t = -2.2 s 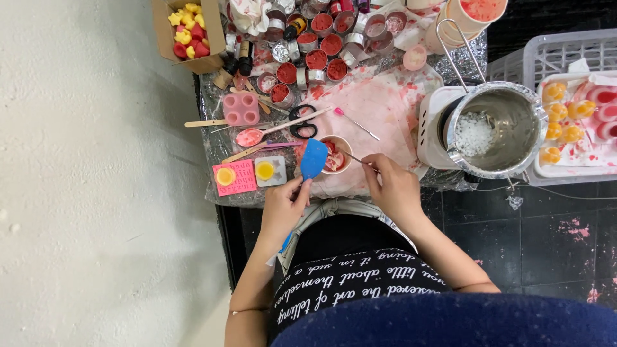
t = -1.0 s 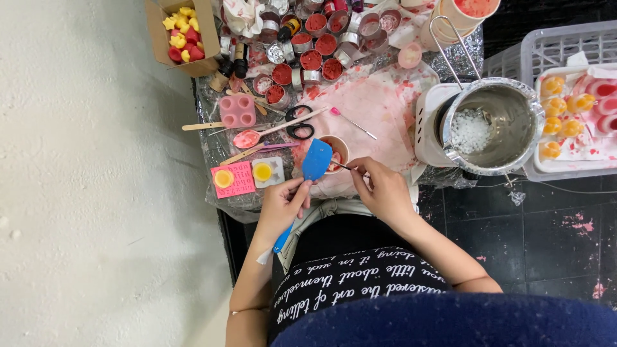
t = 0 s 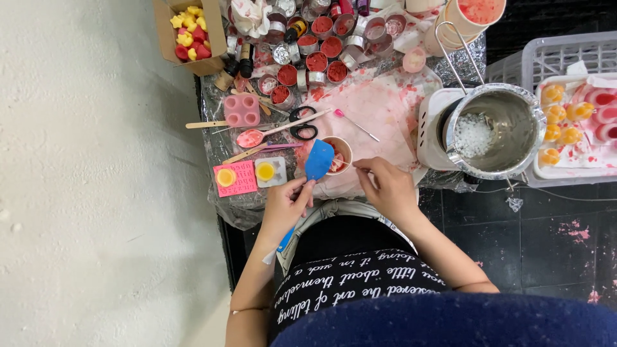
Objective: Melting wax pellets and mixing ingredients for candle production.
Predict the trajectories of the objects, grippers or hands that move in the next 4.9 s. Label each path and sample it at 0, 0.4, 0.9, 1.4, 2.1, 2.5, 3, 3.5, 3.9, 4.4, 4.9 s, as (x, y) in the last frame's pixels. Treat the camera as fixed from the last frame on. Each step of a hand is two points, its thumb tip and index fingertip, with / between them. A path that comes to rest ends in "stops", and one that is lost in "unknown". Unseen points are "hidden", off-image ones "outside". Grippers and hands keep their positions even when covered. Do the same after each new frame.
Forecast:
blue silicone spatula: (307, 188) (316, 184) (316, 186) (316, 186) (320, 189) (317, 183) (311, 181) (315, 179) stops
thin metal scraping tool: (354, 166) (339, 167) (344, 162) (338, 164) (342, 158) (337, 171) (339, 172) (341, 161) (336, 171) stops
left hand: (313, 185)/(317, 183) (324, 182)/(326, 184) (324, 184)/(323, 188) (324, 182)/(320, 182) (328, 186)/(323, 180) (324, 182)/(323, 186) (321, 182)/(320, 181) (323, 181)/(325, 175) (325, 180)/(328, 174) (326, 181)/(331, 173) (324, 182)/(324, 178)
right hand: (358, 171)/(358, 165) (351, 172)/(344, 167) (355, 167)/(350, 162) (352, 169)/(343, 163) (356, 165)/(345, 158) (352, 176)/(342, 171) (353, 172)/(346, 168) (354, 169)/(346, 164) (348, 176)/(341, 172) stops

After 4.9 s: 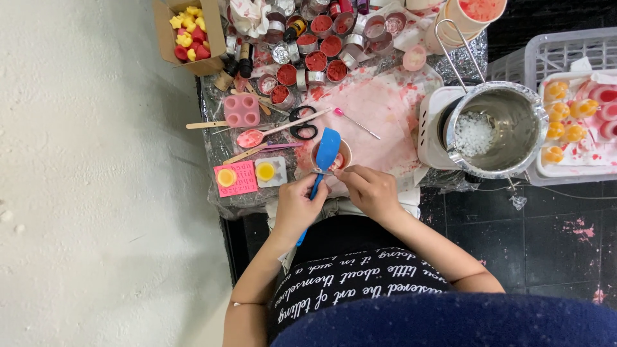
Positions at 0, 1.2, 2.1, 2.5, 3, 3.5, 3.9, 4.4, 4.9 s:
blue silicone spatula: (318, 179) (321, 181) (314, 190) (307, 185) (309, 180) (269, 147) (278, 120) (289, 125) (293, 136)
thin metal scraping tool: (332, 173) (346, 160) (341, 161) (354, 159) (344, 163) (345, 164) (350, 159) (351, 158) (359, 159)
left hand: (324, 183)/(324, 179) (326, 184)/(330, 171) (318, 192)/(326, 183) (312, 188)/(318, 184) (317, 178)/(310, 173) (275, 153)/(267, 141) (278, 125)/(278, 111) (293, 130)/(290, 117) (336, 175)/(327, 129)
right hand: (349, 176)/(340, 171) (355, 165)/(348, 160) (353, 167)/(346, 162) (358, 161)/(355, 157) (352, 167)/(350, 162) (351, 167)/(349, 162) (356, 165)/(357, 156) (358, 166)/(358, 157) (366, 166)/(366, 158)

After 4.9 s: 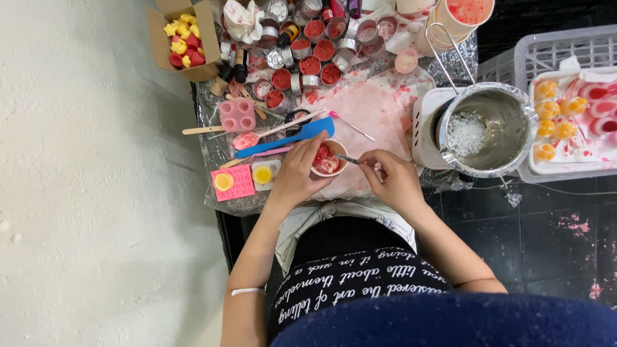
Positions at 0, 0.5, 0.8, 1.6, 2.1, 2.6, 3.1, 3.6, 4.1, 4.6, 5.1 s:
blue silicone spatula: (287, 141) (287, 141) (287, 141) (287, 141) (287, 141) (287, 141) (287, 141) (292, 138) (297, 134) (385, 134) (568, 187)
thin metal scraping tool: (355, 161) (365, 161) (360, 159) (362, 158) (363, 152) (354, 149) (351, 149) (327, 158) (323, 161) hidden hidden
paper cup with red wax scraps: (328, 158) (327, 158) (327, 158) (326, 159) (327, 160) (245, 78) (260, 49) (264, 58) stops
left hand: (333, 178)/(323, 132) (331, 178)/(323, 133) (333, 178)/(324, 133) (335, 181)/(325, 134) (343, 178)/(331, 138) (269, 90)/(221, 39) (281, 70)/(250, 19) (286, 146)/(286, 135) (294, 142)/(292, 130) (380, 150)/(383, 139) (441, 110)/(464, 80)
right hand: (362, 168)/(362, 160) (370, 166)/(372, 160) (368, 165)/(369, 161) (373, 164)/(373, 162) (371, 162)/(370, 155) (362, 158)/(360, 149) (359, 159)/(357, 152) (345, 166)/(337, 157) (336, 163)/(327, 153) (365, 177)/(358, 175) (609, 169)/(593, 184)

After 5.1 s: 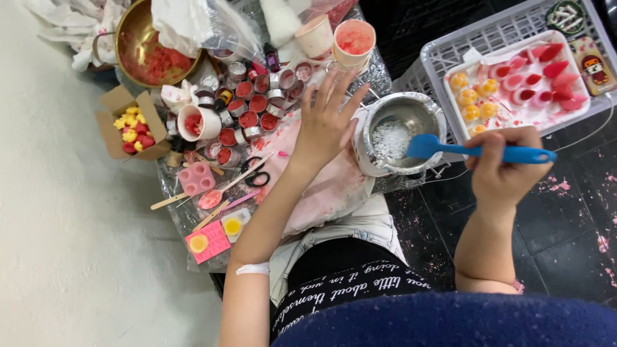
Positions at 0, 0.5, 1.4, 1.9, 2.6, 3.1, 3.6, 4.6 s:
blue silicone spatula: (472, 151) (435, 142) (433, 140) (454, 125) (450, 114) (425, 118) (437, 138) (435, 131)
steel melting pot with wire handle: (404, 133) (402, 134) (395, 135) (396, 135) (396, 134) (395, 139) (392, 136) (391, 143)
left hand: (354, 118)/(360, 91) (351, 160)/(348, 128) (357, 176)/(342, 146) (339, 166)/(332, 146) (348, 173)/(332, 148) (355, 170)/(333, 148) (355, 171)/(336, 152) (353, 175)/(332, 154)
right hand: (493, 128)/(491, 143) (452, 124)/(449, 133) (447, 123)/(443, 134) (464, 112)/(467, 119) (459, 111)/(463, 99) (433, 114)/(428, 111) (453, 123)/(448, 129) (441, 141)/(436, 134)

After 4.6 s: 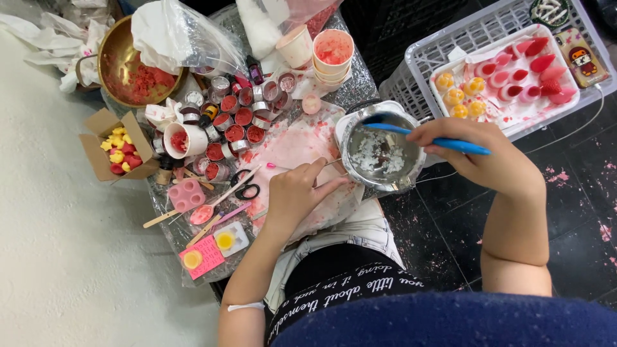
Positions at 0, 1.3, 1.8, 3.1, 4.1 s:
blue silicone spatula: (422, 137) (417, 133) (436, 139) (431, 123) (413, 139)
right hand: (429, 147)/(424, 139) (432, 124)/(429, 126) (433, 140)/(438, 139) (424, 116)/(430, 119) (414, 127)/(418, 131)

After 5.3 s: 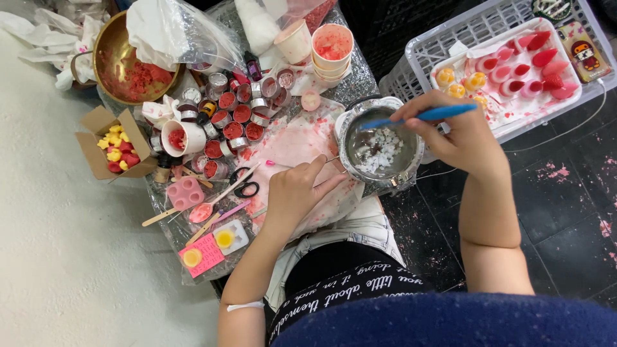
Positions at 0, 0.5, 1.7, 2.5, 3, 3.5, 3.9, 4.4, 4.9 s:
blue silicone spatula: (411, 118) (415, 141) (437, 132) (412, 114) (411, 123) (433, 127) (419, 126) (419, 116) (438, 142)
right hand: (408, 121)/(406, 115) (416, 127)/(423, 128) (426, 135)/(430, 128) (416, 112)/(415, 105) (407, 128)/(406, 124) (423, 120)/(442, 116) (417, 136)/(416, 132) (418, 119)/(413, 114) (440, 127)/(441, 132)

